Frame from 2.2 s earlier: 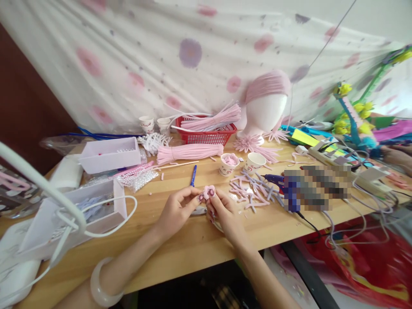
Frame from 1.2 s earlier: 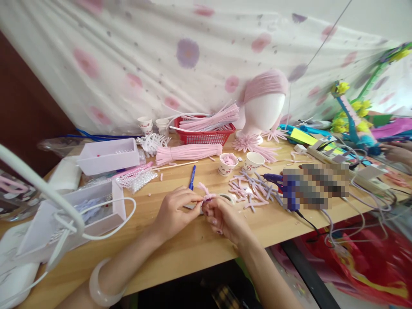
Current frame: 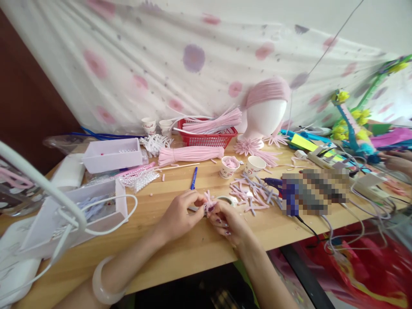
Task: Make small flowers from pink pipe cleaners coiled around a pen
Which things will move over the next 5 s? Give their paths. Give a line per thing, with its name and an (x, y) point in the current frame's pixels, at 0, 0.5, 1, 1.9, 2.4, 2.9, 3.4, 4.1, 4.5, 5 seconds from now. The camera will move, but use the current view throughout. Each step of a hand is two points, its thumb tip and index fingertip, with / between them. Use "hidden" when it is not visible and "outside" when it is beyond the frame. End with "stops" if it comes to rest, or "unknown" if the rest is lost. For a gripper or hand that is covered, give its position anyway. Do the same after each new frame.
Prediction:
small pink pipe cleaner flower: (208, 203) (206, 198) (206, 201) (206, 206) (207, 208) (210, 206) (211, 203) (214, 204) (214, 207) (219, 215)
left hand: (203, 205)/(206, 209) (202, 205)/(203, 214) (208, 206)/(202, 213) (207, 199)/(201, 215) (205, 198)/(199, 218) (209, 202)/(208, 212) (209, 198)/(209, 210) (212, 200)/(211, 211) (212, 210)/(213, 220) (216, 214)/(219, 228)
right hand: (212, 212)/(213, 212) (203, 199)/(207, 211) (205, 198)/(210, 212) (206, 212)/(203, 219) (208, 204)/(205, 199) (213, 201)/(212, 197) (217, 197)/(213, 209) (218, 197)/(216, 206) (221, 200)/(219, 210) (222, 202)/(222, 217)

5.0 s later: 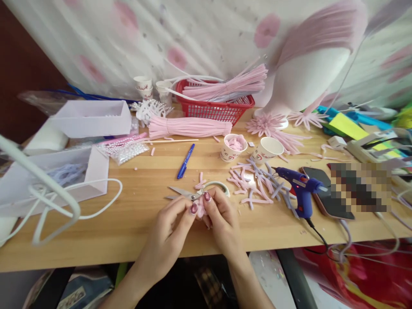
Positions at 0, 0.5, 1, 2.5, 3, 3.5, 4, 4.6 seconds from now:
small pink pipe cleaner flower: (200, 208) (195, 212) (193, 212) (196, 219) (195, 217) (191, 221) (186, 223) (183, 223)
left hand: (196, 206)/(198, 221) (193, 212)/(195, 227) (196, 212)/(201, 222) (188, 226)/(194, 217) (188, 221)/(188, 224) (180, 225)/(190, 227) (180, 224)/(186, 232) (182, 221)/(186, 225)
right hand: (206, 194)/(204, 210) (200, 203)/(197, 196) (213, 196)/(198, 199) (198, 206)/(198, 199) (196, 203)/(195, 196) (196, 205)/(194, 198) (205, 212)/(192, 202) (190, 225)/(183, 222)

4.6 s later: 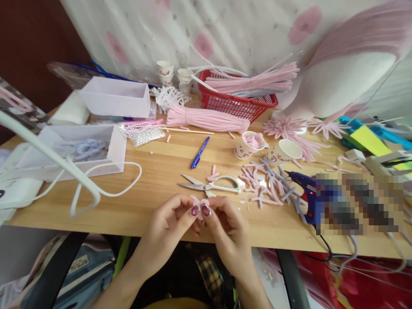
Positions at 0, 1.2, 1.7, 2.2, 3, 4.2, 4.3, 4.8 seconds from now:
small pink pipe cleaner flower: (200, 209) (206, 226) (201, 218) (203, 222) (193, 211) (198, 237) (200, 248) (179, 205)
left hand: (200, 206)/(202, 211) (204, 224)/(209, 220) (217, 229)/(221, 190) (227, 218)/(240, 219) (197, 223)/(198, 203) (204, 238)/(202, 240) (204, 247)/(206, 253) (176, 205)/(175, 206)
right hand: (206, 212)/(200, 208) (206, 196)/(202, 209) (197, 205)/(204, 220) (194, 206)/(196, 220) (208, 207)/(207, 219) (203, 235)/(204, 246) (203, 241)/(203, 249) (217, 205)/(216, 192)

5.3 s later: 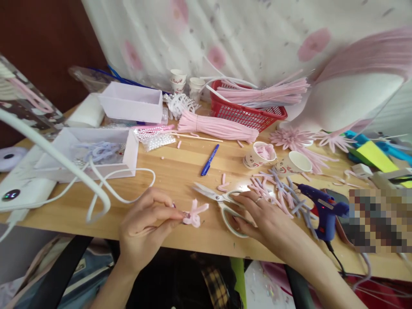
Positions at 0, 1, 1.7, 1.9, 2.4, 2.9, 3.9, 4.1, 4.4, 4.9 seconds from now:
small pink pipe cleaner flower: (193, 215) (221, 220) (217, 219) (217, 221) (222, 209) (213, 217) (202, 209) (192, 200) (174, 201) (172, 202)
scissors with pale green handles: (221, 198) (229, 225) (226, 221) (226, 223) (233, 214) (239, 208) (223, 206) stops
left hand: (178, 210)/(183, 217) (209, 245)/(222, 234) (210, 242)/(223, 231) (213, 244)/(225, 232) (210, 213)/(217, 207) (200, 222)/(214, 217) (200, 206)/(203, 206) (186, 193)/(190, 190) (171, 193)/(175, 194) (162, 200)/(168, 200)
right hand: (239, 216)/(232, 202) (232, 286)/(238, 232) (233, 245)/(241, 239) (236, 245)/(241, 239) (241, 232)/(248, 234) (239, 225)/(249, 225) (207, 207)/(209, 216) (205, 199)/(203, 205) (180, 229)/(176, 200) (168, 241)/(170, 202)

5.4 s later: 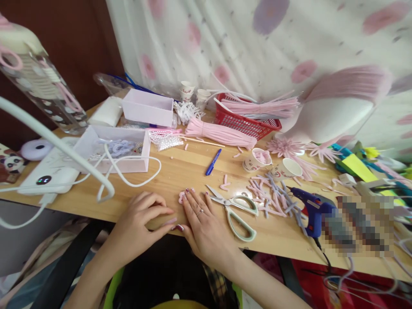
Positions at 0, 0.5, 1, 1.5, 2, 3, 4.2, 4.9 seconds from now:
small pink pipe cleaner flower: (182, 197) (181, 204) (184, 201) (210, 213) (222, 217) (232, 226) (234, 215) (252, 191)
short pink pipe cleaner offcut: (173, 226) (185, 213) (206, 227) (275, 198) hidden hidden hidden hidden
left hand: (173, 218)/(172, 216) (169, 205)/(170, 210) (187, 215)/(188, 215) (208, 212)/(204, 217) (224, 208)/(222, 222) (236, 211)/(229, 230) (233, 206)/(236, 218) (252, 184)/(243, 204)
right hand: (182, 225)/(180, 198) (198, 220)/(191, 202) (222, 228)/(218, 237) (273, 200)/(271, 205) (226, 207)/(228, 223) (242, 223)/(232, 233) (240, 202)/(237, 212) (261, 178)/(250, 199)

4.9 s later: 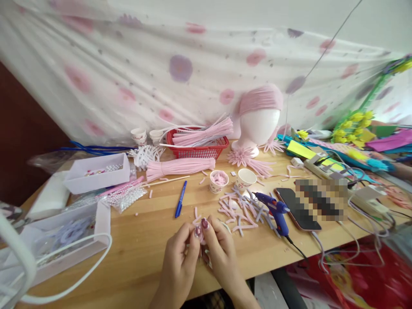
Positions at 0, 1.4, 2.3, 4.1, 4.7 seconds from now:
small pink pipe cleaner flower: (202, 233) (177, 201) (182, 203) hidden hidden
left hand: (199, 227)/(198, 249) (176, 197)/(176, 213) (179, 197)/(184, 212) unknown
right hand: (203, 220)/(204, 240) (178, 195)/(180, 210) (186, 196)/(184, 212) (237, 180)/(231, 175) (242, 195)/(242, 184)

